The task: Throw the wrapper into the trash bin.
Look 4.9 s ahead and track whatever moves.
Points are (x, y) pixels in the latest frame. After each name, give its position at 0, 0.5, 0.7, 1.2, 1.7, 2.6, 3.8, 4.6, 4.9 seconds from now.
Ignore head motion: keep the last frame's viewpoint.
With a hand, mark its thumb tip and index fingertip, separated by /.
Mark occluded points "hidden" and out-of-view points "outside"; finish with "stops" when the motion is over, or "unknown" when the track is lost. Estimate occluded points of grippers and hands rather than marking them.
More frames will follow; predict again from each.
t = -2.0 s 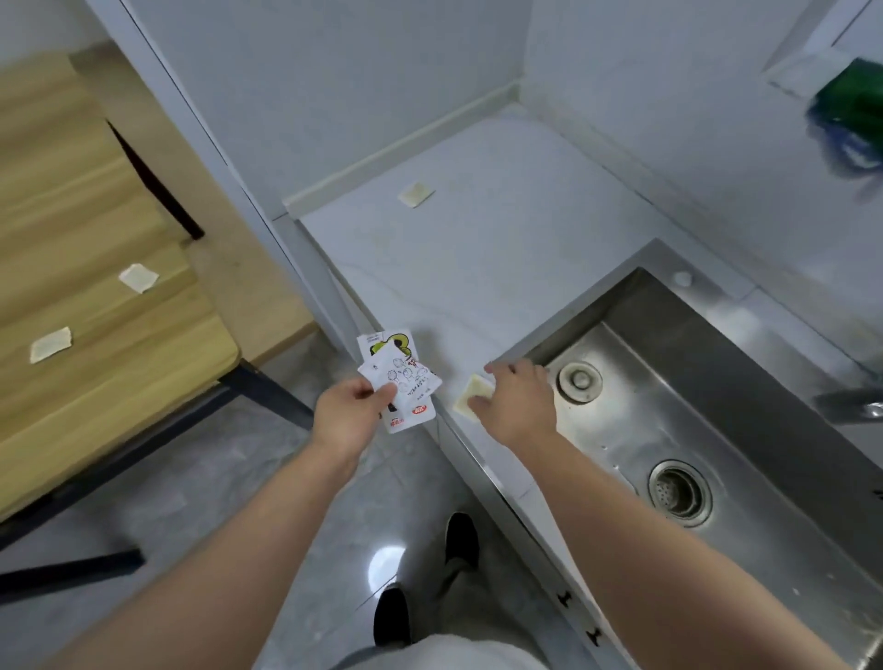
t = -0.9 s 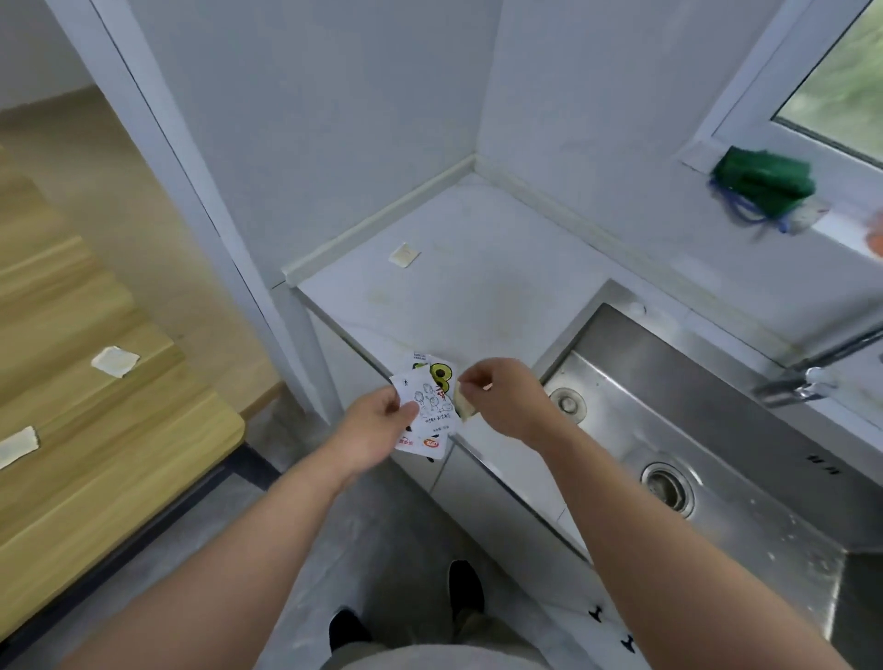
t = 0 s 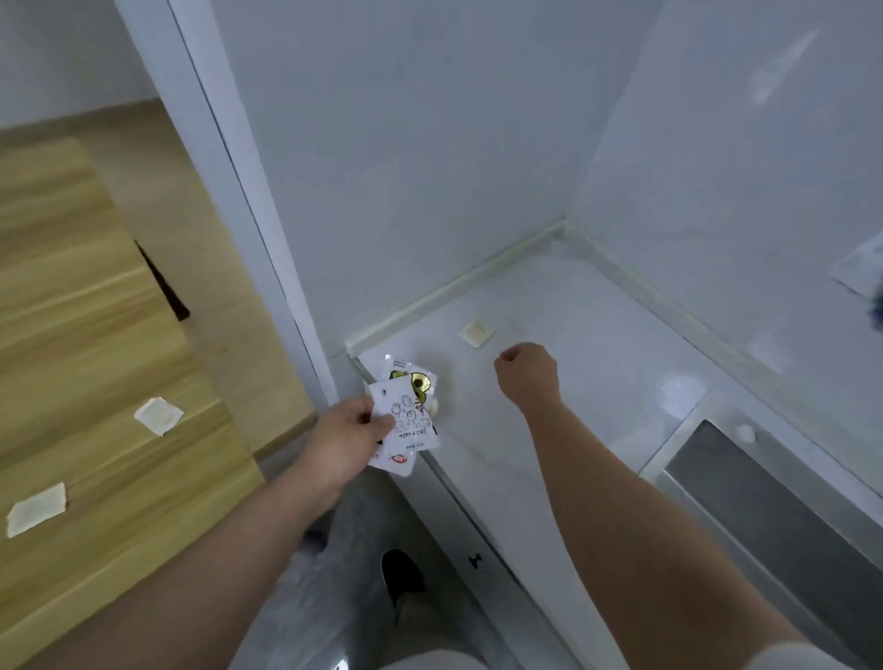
bunch of printed white packets and tags: (404, 416) (384, 401) (383, 398) (394, 375) (266, 400) outside outside outside outside
small yellow-stained white wrapper: (476, 333) (476, 333) (471, 330) (440, 331) (263, 356) hidden hidden hidden hidden
left hand: (388, 419)/(397, 416) (379, 371)/(389, 367) (377, 365)/(386, 362) (388, 356)/(397, 351) (233, 396)/(245, 385) outside unknown
right hand: (503, 360)/(501, 359) (474, 335)/(495, 322) (476, 326)/(492, 322) (441, 337)/(450, 316) (266, 395)/(253, 362) outside unknown

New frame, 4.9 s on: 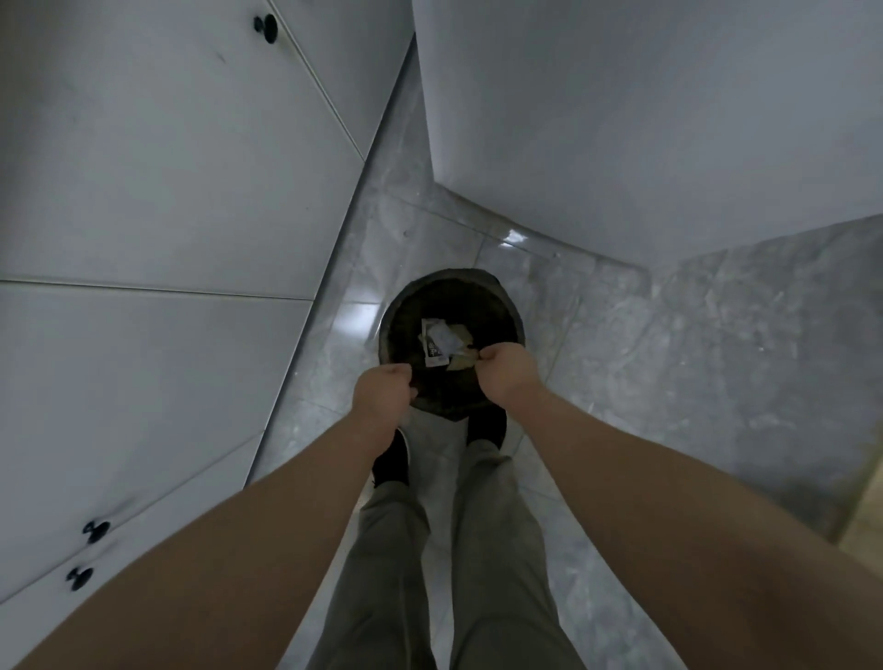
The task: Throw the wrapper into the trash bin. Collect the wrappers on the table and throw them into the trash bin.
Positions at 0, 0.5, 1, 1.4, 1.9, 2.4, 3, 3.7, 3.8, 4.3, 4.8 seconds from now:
left hand: (411, 380)/(415, 382) (412, 388)/(438, 381) unknown
right hand: (485, 364)/(486, 366) (532, 407)/(522, 404) unknown

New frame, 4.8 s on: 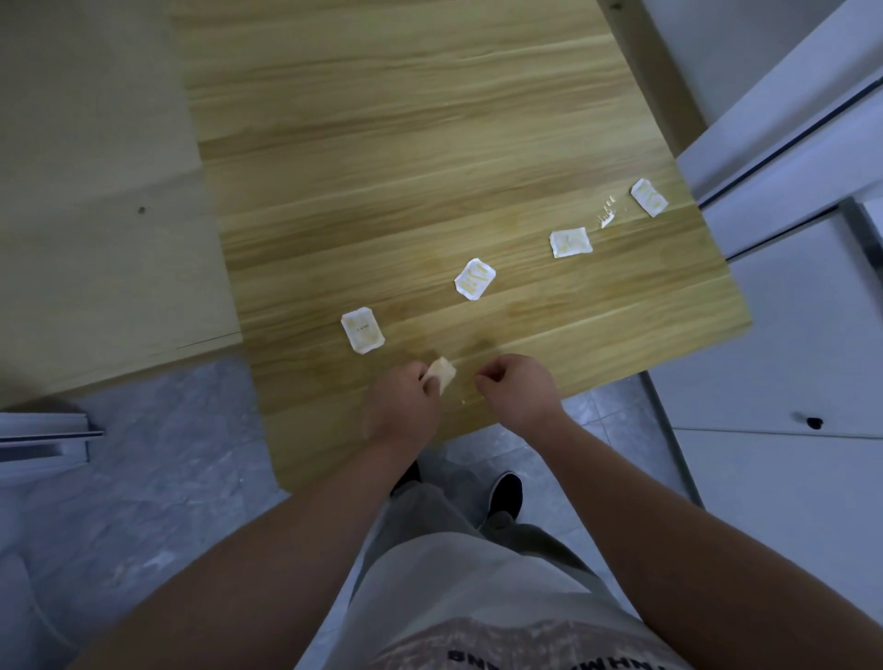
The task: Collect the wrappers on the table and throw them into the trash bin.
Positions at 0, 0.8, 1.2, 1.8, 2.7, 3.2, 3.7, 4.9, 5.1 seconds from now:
small yellow-stained white wrapper: (439, 374) (369, 337) (371, 337) (371, 337) (397, 319) (435, 308) hidden hidden hidden
small yellow-stained white wrapper: (362, 330) (362, 330) (362, 330) (365, 320) (392, 298) (430, 281) (516, 264) (555, 242) (561, 244)
small yellow-stained white wrapper: (475, 279) (475, 279) (475, 279) (475, 279) (474, 276) (462, 275) (524, 294) hidden hidden
left hand: (430, 377)/(429, 389) (362, 343)/(344, 316) (354, 344)/(347, 318) (353, 341)/(355, 322) (393, 304)/(386, 303) (438, 291)/(427, 291) (522, 282)/(508, 271) (561, 248)/(559, 232) (567, 244)/(565, 235)
right hand: (483, 375)/(480, 378) (471, 363)/(467, 365) (469, 364)/(464, 368) (487, 320)/(479, 321) (476, 285)/(495, 262) (466, 278)/(476, 282) (549, 284)/(549, 283) (587, 237)/(578, 221) (588, 236)/(579, 224)

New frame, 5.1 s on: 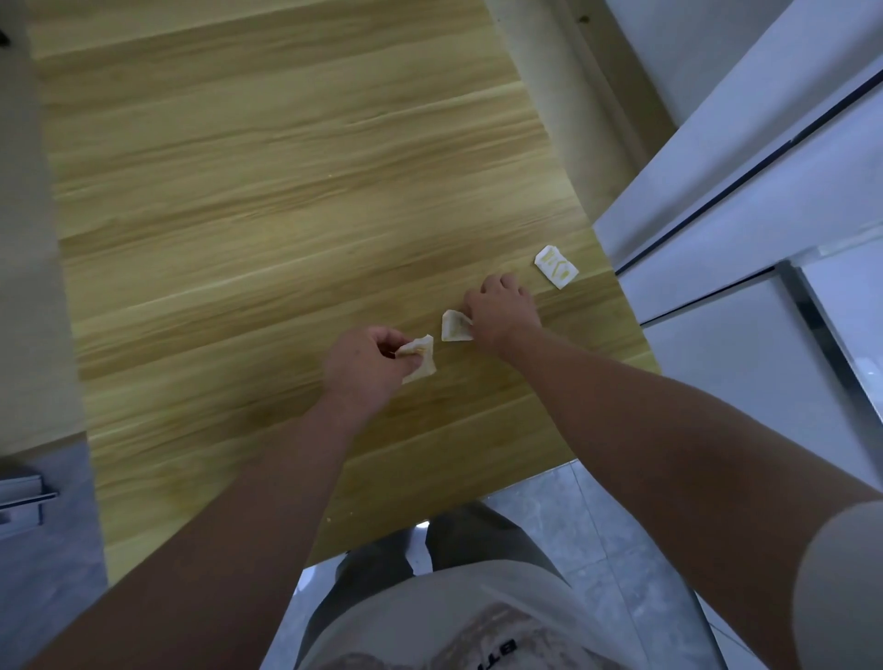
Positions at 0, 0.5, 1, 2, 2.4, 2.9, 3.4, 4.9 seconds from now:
small yellow-stained white wrapper: (415, 354) (456, 340) (477, 328) (484, 319) (492, 289) (551, 437) outside outside
small yellow-stained white wrapper: (458, 326) (473, 338) hidden hidden hidden hidden hidden hidden
small yellow-stained white wrapper: (556, 267) (556, 267) (556, 267) (553, 265) (563, 299) (571, 521) hidden hidden
left hand: (421, 355)/(416, 345) (464, 342)/(452, 330) (479, 322)/(474, 316) (490, 317)/(488, 309) (510, 301)/(496, 284) (571, 476)/(556, 463) outside outside
right hand: (479, 319)/(473, 304) (470, 341)/(469, 323) (554, 290)/(551, 284) (561, 254)/(574, 265) (572, 297)/(571, 295) (602, 502)/(569, 499) outside outside

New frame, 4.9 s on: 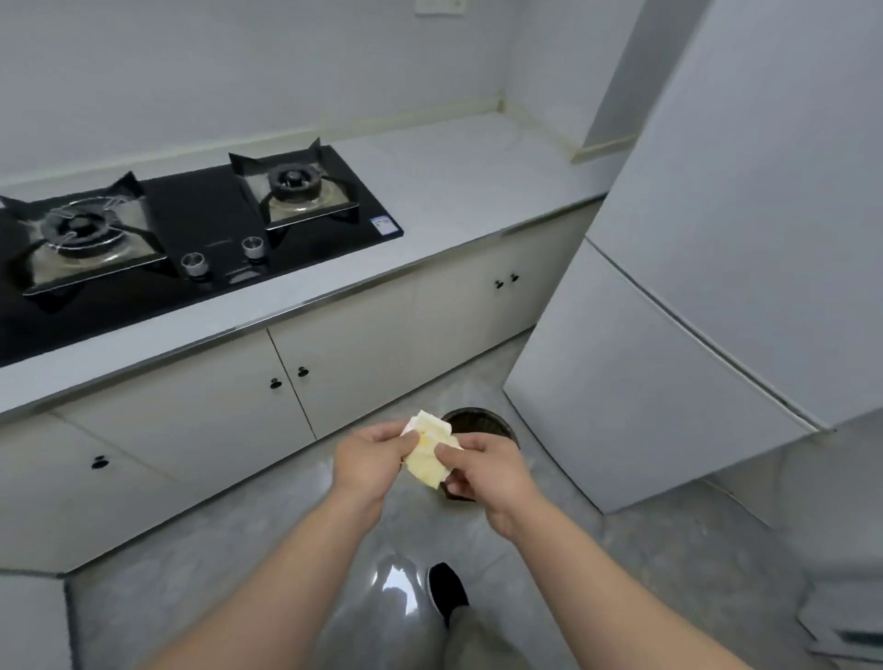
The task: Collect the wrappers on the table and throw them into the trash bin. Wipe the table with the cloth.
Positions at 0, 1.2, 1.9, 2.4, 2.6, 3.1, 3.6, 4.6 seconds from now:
small yellow-stained white wrapper: (428, 443) (501, 395) hidden hidden hidden hidden hidden hidden
left hand: (416, 439)/(417, 428) (461, 384)/(459, 377) (190, 434)/(190, 418) unknown
right hand: (437, 453)/(433, 452) (532, 406)/(526, 403) (269, 378)/(254, 381) unknown

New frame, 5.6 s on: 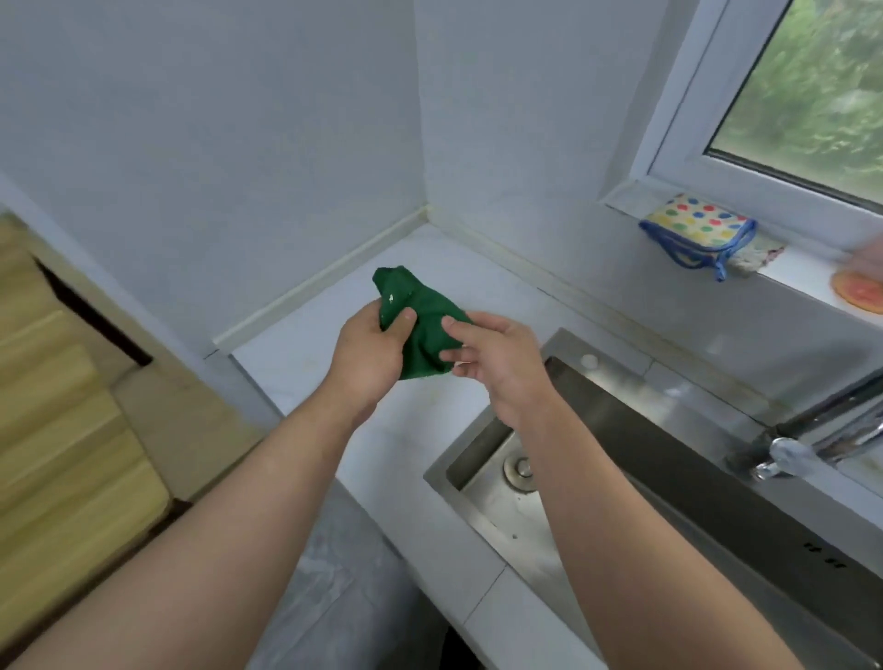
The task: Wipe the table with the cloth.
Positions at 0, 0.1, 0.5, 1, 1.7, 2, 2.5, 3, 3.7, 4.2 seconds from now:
green cloth: (421, 323) (380, 339) (123, 433) outside outside outside outside outside outside outside
left hand: (405, 308)/(421, 309) (348, 328)/(369, 326) (43, 435)/(61, 444) outside outside outside outside outside outside outside
right hand: (445, 325)/(444, 323) (404, 326)/(401, 330) (145, 396)/(141, 408) outside outside outside outside outside outside outside

